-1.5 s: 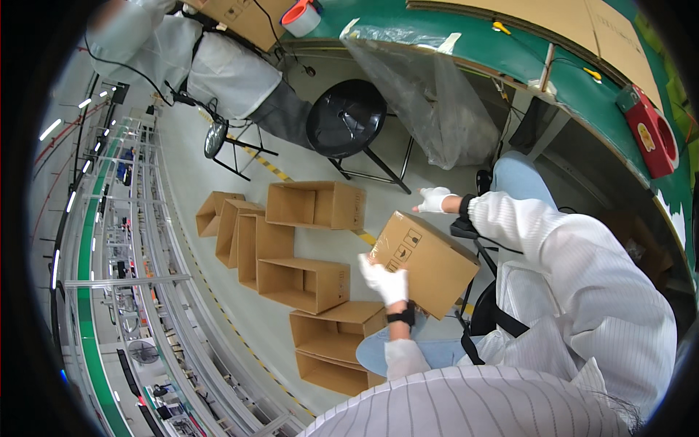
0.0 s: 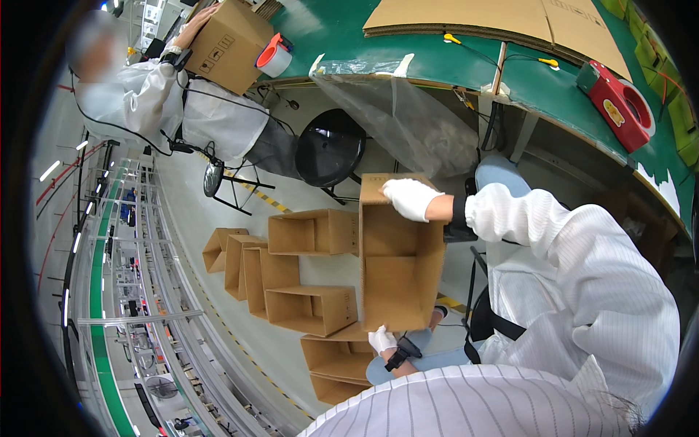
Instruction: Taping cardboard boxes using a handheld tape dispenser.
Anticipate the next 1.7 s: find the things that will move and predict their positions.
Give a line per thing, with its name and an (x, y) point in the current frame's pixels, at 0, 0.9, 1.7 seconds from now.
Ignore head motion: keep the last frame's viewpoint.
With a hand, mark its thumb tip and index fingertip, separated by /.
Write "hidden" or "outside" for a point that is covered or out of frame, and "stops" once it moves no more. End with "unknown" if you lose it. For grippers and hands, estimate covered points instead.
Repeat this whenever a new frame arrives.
brown cardboard box with printed handling symbols: (400, 253) (383, 230) (413, 259)
left hand: (380, 325)/(372, 320) (395, 276)/(387, 282) (427, 296)/(424, 307)
right hand: (393, 196)/(393, 195) (426, 243)/(421, 221) (459, 265)/(463, 248)

